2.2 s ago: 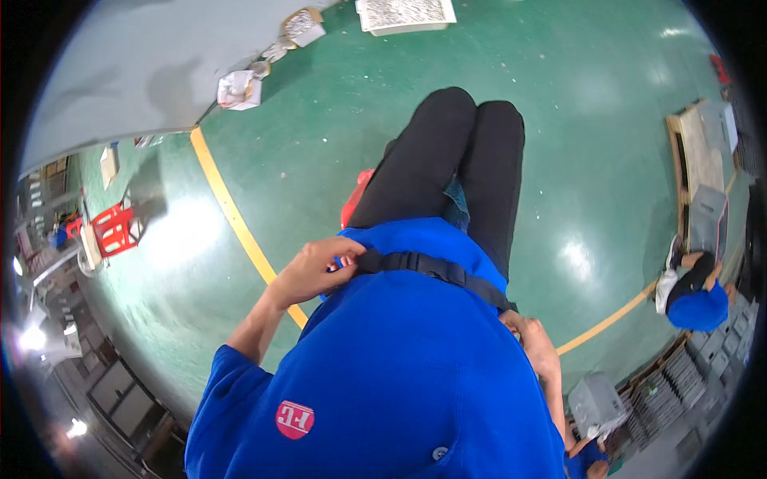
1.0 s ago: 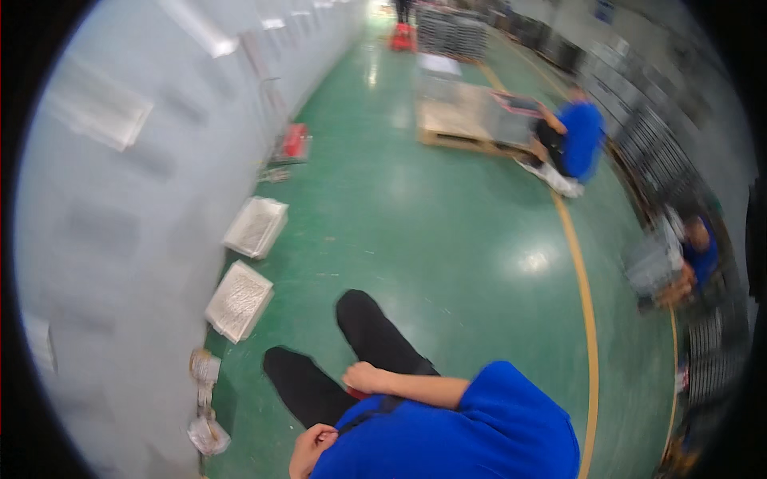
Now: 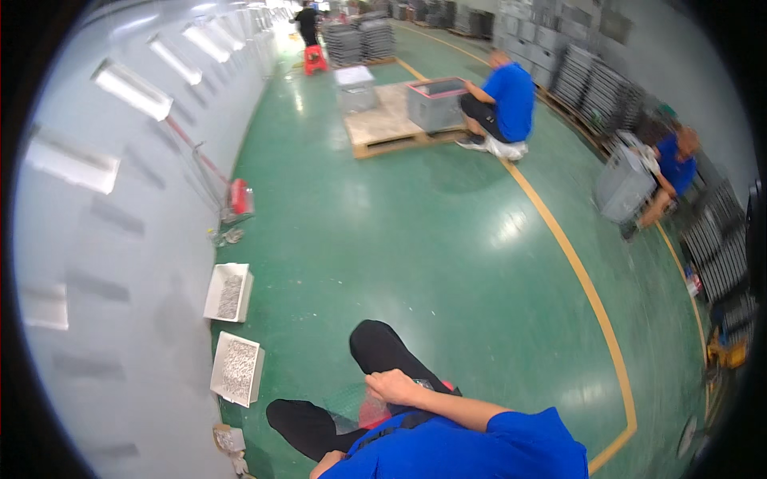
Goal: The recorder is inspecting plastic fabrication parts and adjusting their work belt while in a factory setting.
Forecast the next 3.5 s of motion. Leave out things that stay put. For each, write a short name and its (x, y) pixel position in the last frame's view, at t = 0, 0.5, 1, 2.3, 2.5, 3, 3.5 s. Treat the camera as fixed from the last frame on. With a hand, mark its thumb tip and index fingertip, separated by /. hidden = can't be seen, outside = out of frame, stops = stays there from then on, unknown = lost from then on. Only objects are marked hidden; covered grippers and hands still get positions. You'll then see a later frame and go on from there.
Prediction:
translucent blue-green plastic sheet: (357, 405) (354, 423) (359, 379) (369, 371) (373, 371) (378, 366) (377, 365)
left hand: (346, 455)/(346, 457) (350, 461)/(347, 463) (366, 433)/(366, 433) (347, 449)/(350, 448) (384, 439)/(389, 429) (405, 435)/(408, 423) (385, 421)/(387, 415)
right hand: (369, 390)/(373, 382) (374, 400)/(377, 398) (378, 356)/(380, 352) (387, 346)/(394, 344) (391, 347)/(396, 345) (394, 344)/(401, 342) (396, 341)/(402, 340)

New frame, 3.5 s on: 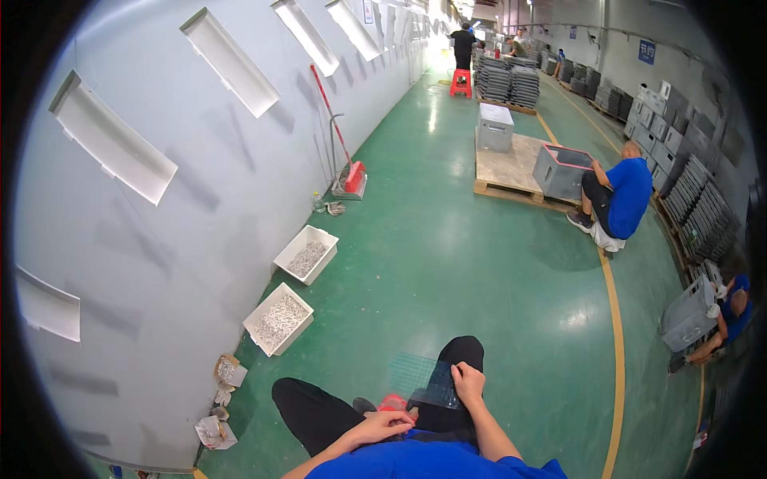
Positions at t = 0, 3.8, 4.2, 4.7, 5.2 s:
translucent blue-green plastic sheet: (423, 380) (429, 374) (421, 371) (435, 340) (462, 331)
left hand: (408, 427)/(411, 424) (308, 399)/(278, 385) stops
right hand: (452, 367)/(457, 369) (459, 366)/(463, 368) (457, 364)/(461, 364) (469, 355)/(470, 357) (481, 346)/(479, 350)

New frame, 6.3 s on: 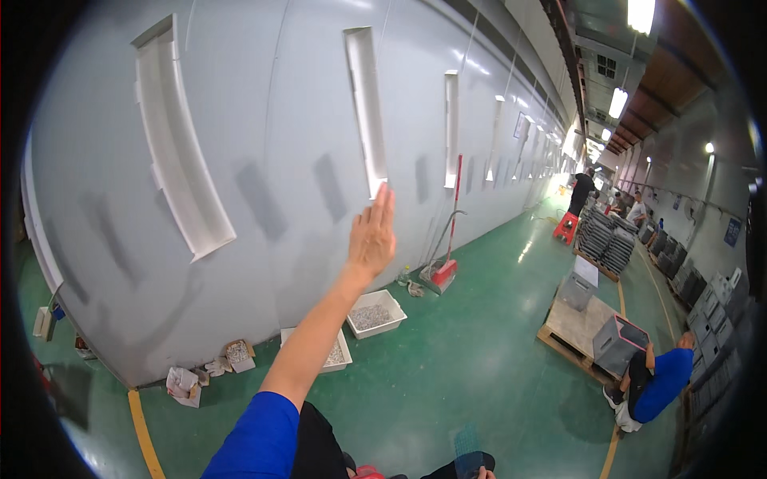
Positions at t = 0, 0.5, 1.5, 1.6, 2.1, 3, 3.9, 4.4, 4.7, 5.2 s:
translucent blue-green plastic sheet: (467, 450) (464, 452) (448, 453) (452, 456) (457, 458) outside (460, 472) (460, 473) outside outside
long white plastic channel part: (366, 110) (335, 106) (265, 127) stops
left hand: (386, 229)/(388, 194) (352, 225)/(353, 194) (310, 391)/(303, 365) (314, 428)/(307, 405) (312, 433)/(300, 407) (308, 429)/(296, 408) stops
right hand: (482, 466)/(476, 473) (480, 466)/(475, 476) (474, 466)/(469, 472) (477, 469)/(474, 475) (479, 463)/(485, 465) (456, 475)/(493, 463) (474, 467)/(499, 464) (474, 464)/(500, 464) outside/(495, 478) outside

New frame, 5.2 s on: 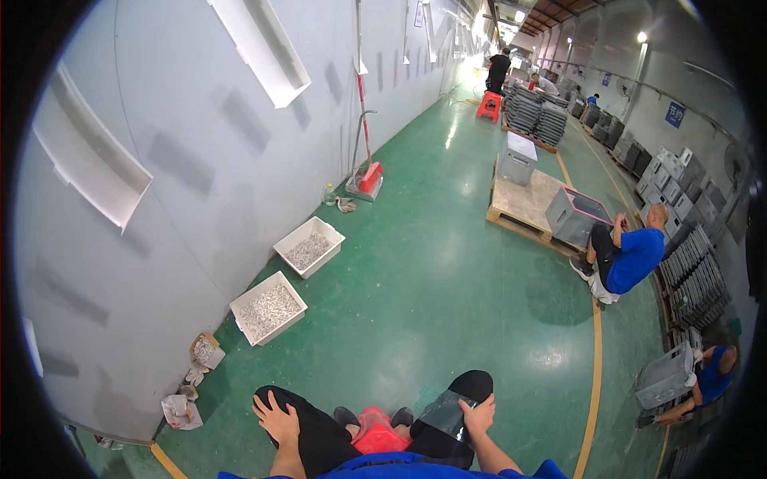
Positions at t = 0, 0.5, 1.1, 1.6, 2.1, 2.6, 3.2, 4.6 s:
red plastic stool: (379, 433) (379, 433) (379, 433) (379, 433) (379, 433) (379, 433) (379, 433) (426, 448)
left hand: (286, 408)/(267, 394) (286, 409)/(267, 394) (286, 409)/(267, 394) (286, 408)/(267, 394) (283, 409)/(265, 394) (286, 408)/(269, 393) (293, 404)/(273, 391) (343, 391)/(340, 387)

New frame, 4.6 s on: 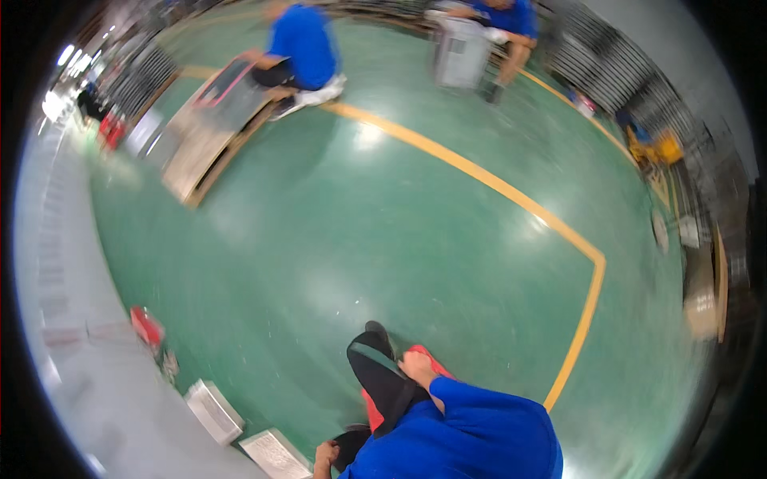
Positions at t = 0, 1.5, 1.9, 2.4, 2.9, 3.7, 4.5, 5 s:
translucent blue-green plastic sheet: (378, 358) hidden (600, 450) outside hidden outside outside hidden
red plastic stool: (405, 381) (447, 440) hidden hidden hidden hidden hidden hidden
left hand: (339, 446)/(336, 443) (618, 315)/(614, 317) (626, 348)/(623, 348) unknown
right hand: (399, 363)/(407, 361) (512, 420)/(501, 424) (591, 468)/(585, 470) unknown

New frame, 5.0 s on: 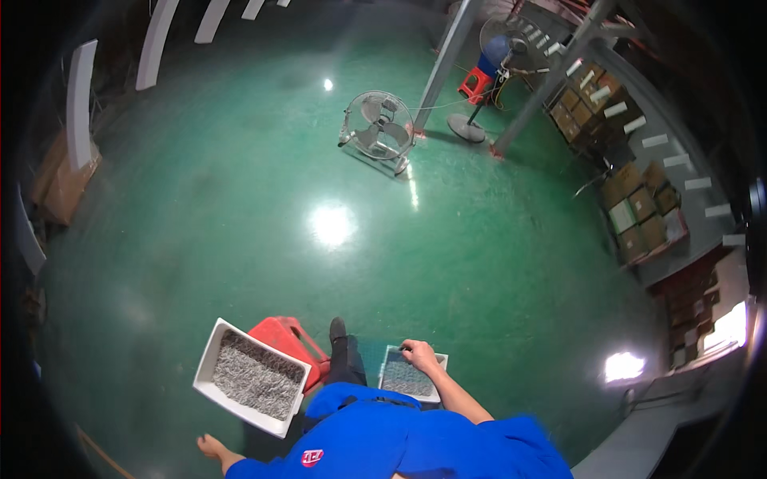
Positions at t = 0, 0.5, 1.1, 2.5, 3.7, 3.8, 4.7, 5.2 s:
translucent blue-green plastic sheet: (389, 365) (404, 201) (344, 170) (445, 159) (452, 147) (452, 147) (452, 143) (462, 146)
round metal floor fan: (379, 128) (379, 128) (379, 128) (382, 121) (370, 119) (368, 118) (361, 112) (362, 121)
left hand: (206, 433)/(200, 433) (376, 202)/(376, 208) (345, 175)/(342, 176) (459, 152)/(460, 155) (468, 144)/(469, 145) (467, 144)/(469, 145) (468, 138)/(468, 141) (477, 143)/(477, 146)
right hand: (407, 353)/(405, 347) (423, 209)/(421, 206) (420, 130)/(419, 133) (397, 113)/(397, 114) (385, 108)/(380, 109) (381, 108)/(376, 109) (374, 100)/(370, 103) (373, 105)/(366, 104)

